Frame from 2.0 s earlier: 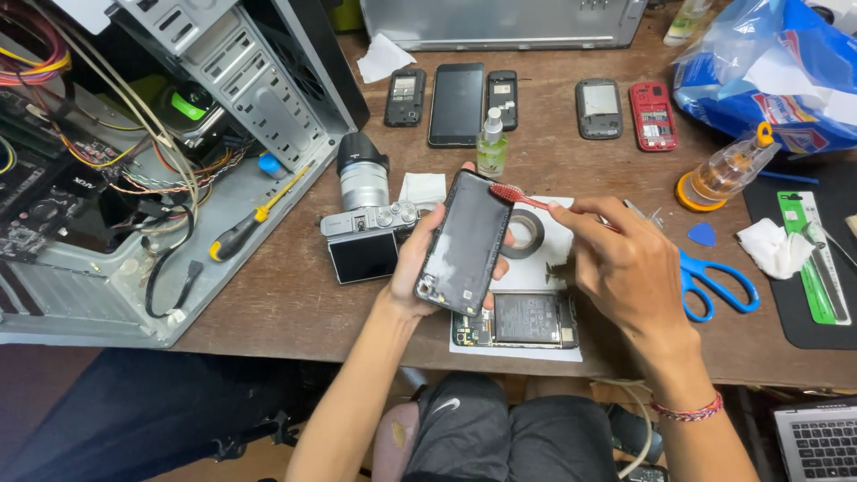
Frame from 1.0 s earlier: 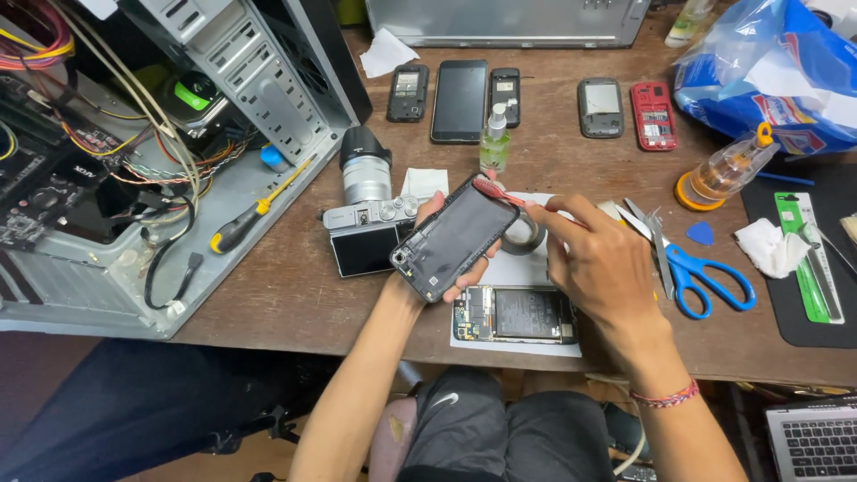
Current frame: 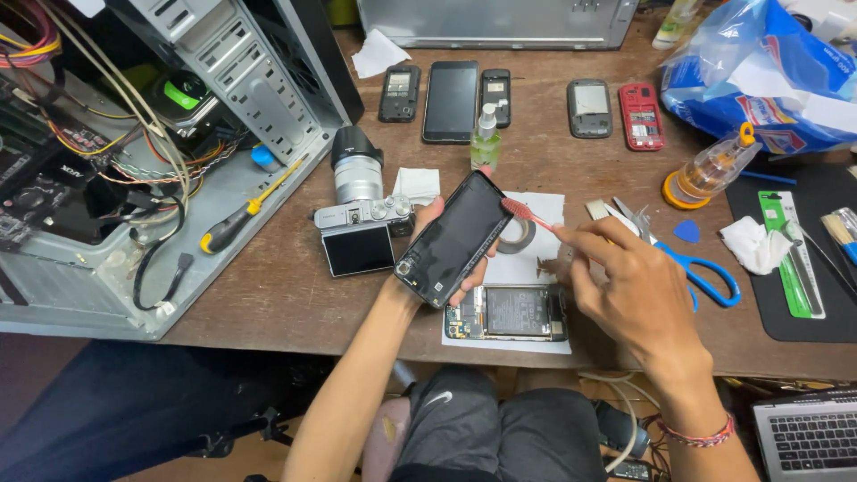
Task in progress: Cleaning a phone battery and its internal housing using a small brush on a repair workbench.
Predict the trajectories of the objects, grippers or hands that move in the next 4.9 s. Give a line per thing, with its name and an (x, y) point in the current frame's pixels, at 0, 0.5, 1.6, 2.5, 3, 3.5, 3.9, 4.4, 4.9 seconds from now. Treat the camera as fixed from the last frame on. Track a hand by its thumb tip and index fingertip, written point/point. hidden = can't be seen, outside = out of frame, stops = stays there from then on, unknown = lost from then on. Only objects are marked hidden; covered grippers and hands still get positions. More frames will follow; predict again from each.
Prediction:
black phone back cover: (454, 240) (457, 242) (456, 245) (460, 250) (463, 250) (465, 248) (485, 235) (435, 197) (434, 201)
red toothbrush: (549, 228) (520, 270) (523, 249) (514, 231) (492, 249) (506, 239) (501, 229) (483, 289) (514, 279)
left hand: (441, 194)/(494, 177) (443, 198)/(489, 183) (428, 186)/(505, 231) (435, 192)/(509, 260) (435, 193)/(510, 262) (431, 187)/(514, 256) (457, 202)/(511, 211) (397, 181)/(466, 169) (398, 189)/(472, 171)
right hand: (583, 259)/(558, 232) (557, 301)/(535, 279) (555, 273)/(531, 270) (550, 255)/(523, 245) (531, 270)/(503, 267) (541, 261)/(509, 253) (520, 257)/(500, 235) (512, 326)/(490, 296) (533, 323)/(517, 288)

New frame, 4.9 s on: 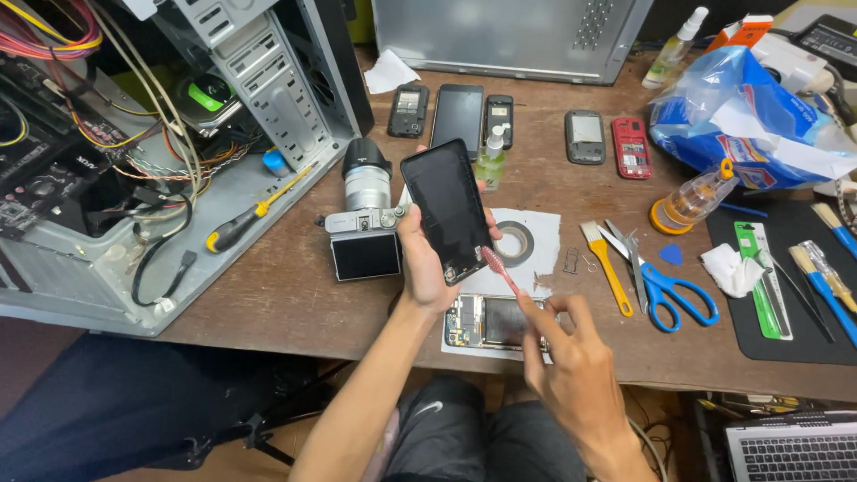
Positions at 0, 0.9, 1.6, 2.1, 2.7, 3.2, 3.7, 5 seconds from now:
black phone back cover: (446, 212) (448, 213) (435, 212) (447, 218) (453, 222) (480, 247) (477, 250) (473, 241)
red toothbrush: (516, 289) (512, 276) (506, 293) (516, 272) (499, 280) (519, 214) (526, 217) (515, 231)
left hand: (414, 199)/(482, 187) (414, 199)/(479, 191) (400, 201)/(458, 185) (411, 206)/(470, 193) (415, 204)/(486, 201) (451, 223)/(501, 223) (451, 228)/(498, 228) (443, 218)/(492, 217)
right hand: (532, 332)/(519, 298) (532, 312)/(514, 278) (528, 331)/(509, 299) (536, 300)/(520, 276) (521, 311)/(499, 283) (542, 249)/(524, 228) (548, 250)/(530, 228) (535, 269)/(520, 246)

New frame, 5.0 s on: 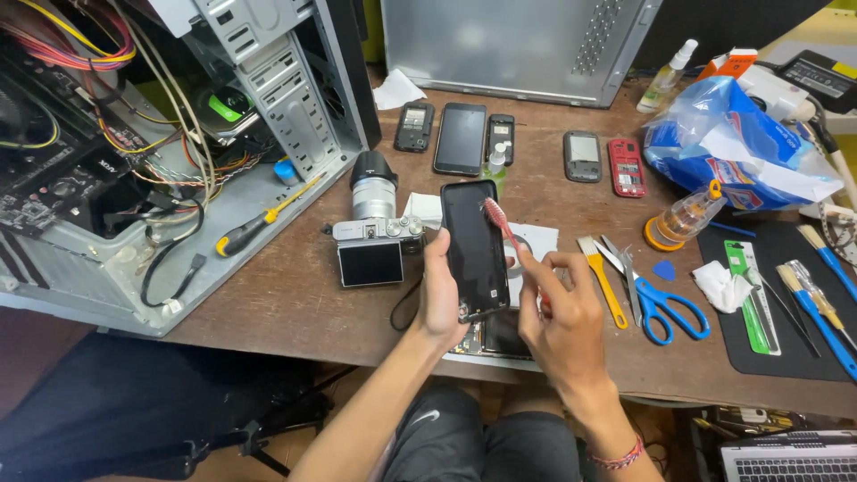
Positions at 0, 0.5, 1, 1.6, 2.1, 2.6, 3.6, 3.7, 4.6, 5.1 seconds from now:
black phone back cover: (475, 250) (433, 220) (429, 224) (444, 227) (457, 232) (462, 239) (463, 245) (449, 240) (450, 245) (462, 243)
red toothbrush: (516, 242) (473, 316) (492, 303) (482, 327) (497, 323) (534, 289) (551, 263) (559, 265) (543, 282) (564, 279)
left hand: (447, 228)/(494, 228) (397, 210)/(461, 199) (392, 214)/(458, 198) (407, 212)/(477, 202) (425, 219)/(488, 212) (438, 217)/(467, 228) (378, 213)/(456, 192) (372, 210)/(439, 197) (377, 217)/(438, 203) (389, 214)/(448, 200)
right hand: (534, 279)/(520, 256) (491, 349)/(477, 324) (512, 336)/(494, 307) (501, 356)/(485, 333) (522, 350)/(500, 328) (511, 321)/(525, 282) (537, 277)/(526, 273) (563, 288)/(553, 257) (554, 315)/(549, 280) (570, 297)/(567, 268)

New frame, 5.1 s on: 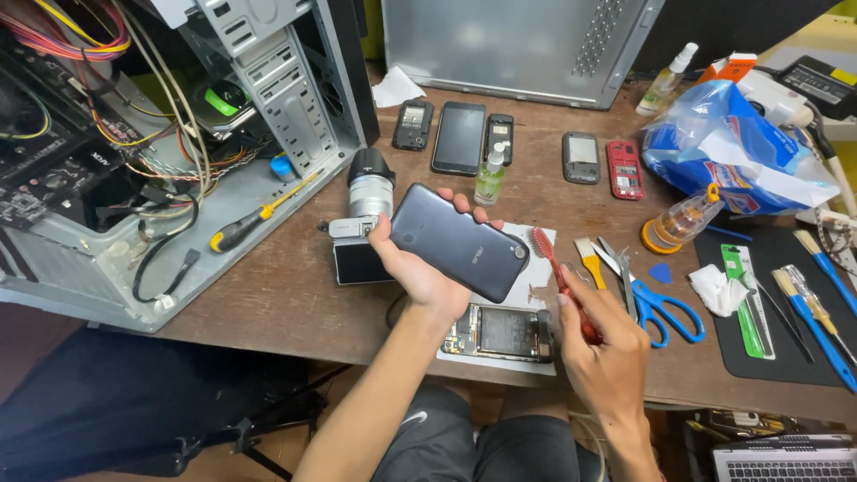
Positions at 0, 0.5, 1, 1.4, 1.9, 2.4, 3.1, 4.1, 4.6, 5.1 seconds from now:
black phone back cover: (459, 244) (480, 243) (512, 236) (490, 244) (471, 241) (473, 241) (480, 231) (562, 218) (561, 221) (557, 225)
red toothbrush: (561, 281) (576, 267) (593, 247) (580, 252) (552, 262) (555, 264) (585, 245) (604, 193) (590, 196) (582, 201)
black tape roll: (506, 258) (506, 258) (506, 258) (506, 258) (506, 258) (506, 258) (506, 258) (510, 252) (511, 249) (510, 240)
left hand: (386, 214)/(446, 200) (410, 205)/(460, 207) (442, 202)/(461, 208) (418, 203)/(455, 193) (412, 210)/(431, 204) (416, 211)/(435, 205) (413, 203)/(434, 190) (524, 245)/(519, 239) (522, 285)/(510, 222) (521, 270)/(508, 209)
right hand: (566, 300)/(564, 270) (538, 296)/(548, 258) (561, 259)/(560, 270) (551, 265)/(546, 266) (557, 287)/(553, 256) (565, 295)/(556, 261) (553, 262)/(554, 244) (575, 212)/(608, 186) (573, 212)/(586, 193) (566, 219)/(584, 194)

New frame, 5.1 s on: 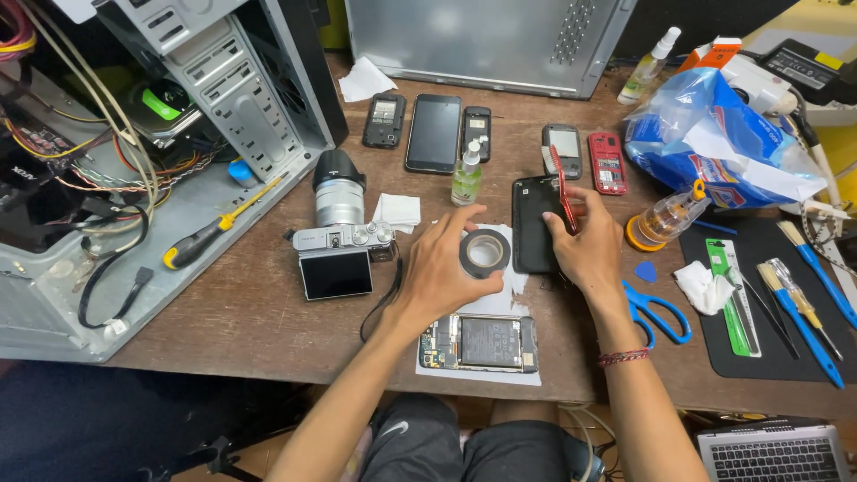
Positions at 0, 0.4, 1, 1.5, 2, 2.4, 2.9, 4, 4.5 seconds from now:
black phone back cover: (538, 224) (538, 226) (551, 221) (551, 221) (551, 221) (550, 222) (544, 227) (499, 244) (499, 244)
red toothbrush: (564, 197) (551, 202) (525, 202) (517, 240) (540, 243) (530, 246) (595, 254) (567, 240) (560, 212)
black tape roll: (485, 252) (452, 216) (452, 230) (459, 237) (461, 234) (459, 234) (447, 215) (486, 232) (525, 204)
left hand: (501, 276)/(485, 210) (472, 232)/(432, 185) (473, 246)/(433, 195) (471, 259)/(455, 204) (471, 257)/(460, 202) (466, 255)/(457, 201) (459, 239)/(435, 179) (493, 256)/(491, 201) (527, 223)/(519, 170)
right hand: (548, 216)/(566, 190) (532, 231)/(547, 197) (494, 239)/(525, 203) (516, 251)/(513, 236) (525, 265)/(539, 251) (533, 266)/(537, 258) (585, 271)/(586, 270) (559, 246)/(551, 243) (555, 235)/(557, 215)

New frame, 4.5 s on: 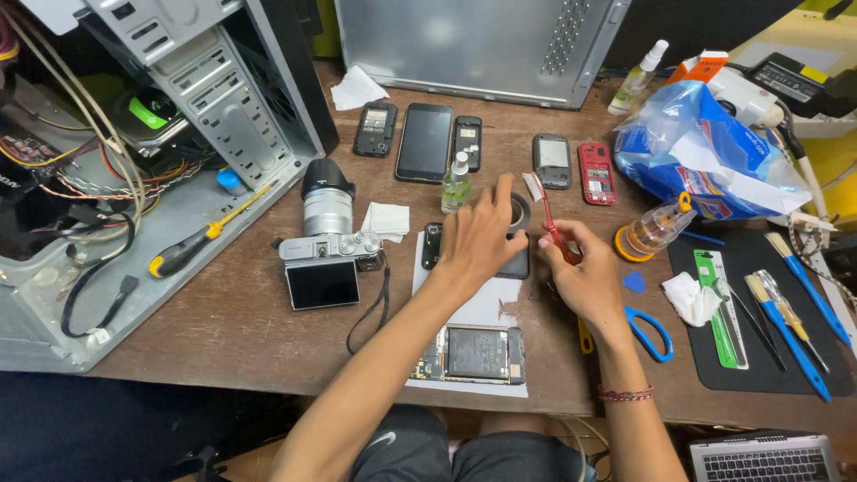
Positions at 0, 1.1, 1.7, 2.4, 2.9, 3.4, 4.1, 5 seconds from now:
red toothbrush: (549, 222) (545, 230) (528, 229) (505, 239) (490, 279) (507, 278) (498, 287) (490, 288)
small green spray bottle: (455, 185) (455, 185) (455, 185) (455, 185) (455, 185) (440, 198) (452, 246) hidden
left hand: (517, 233)/(508, 180) (437, 275)/(449, 269) (418, 297)/(438, 292) (412, 295)/(428, 283) (439, 220)/(431, 180) (447, 210)/(458, 192) (461, 232)/(431, 298) (463, 232)/(431, 285)
right hand: (544, 245)/(546, 226) (554, 252)/(551, 233) (536, 250)/(536, 231) (507, 266)/(508, 251) (502, 305)/(493, 290) (514, 302)/(513, 293) (505, 319)/(502, 306) (498, 320)/(497, 305)

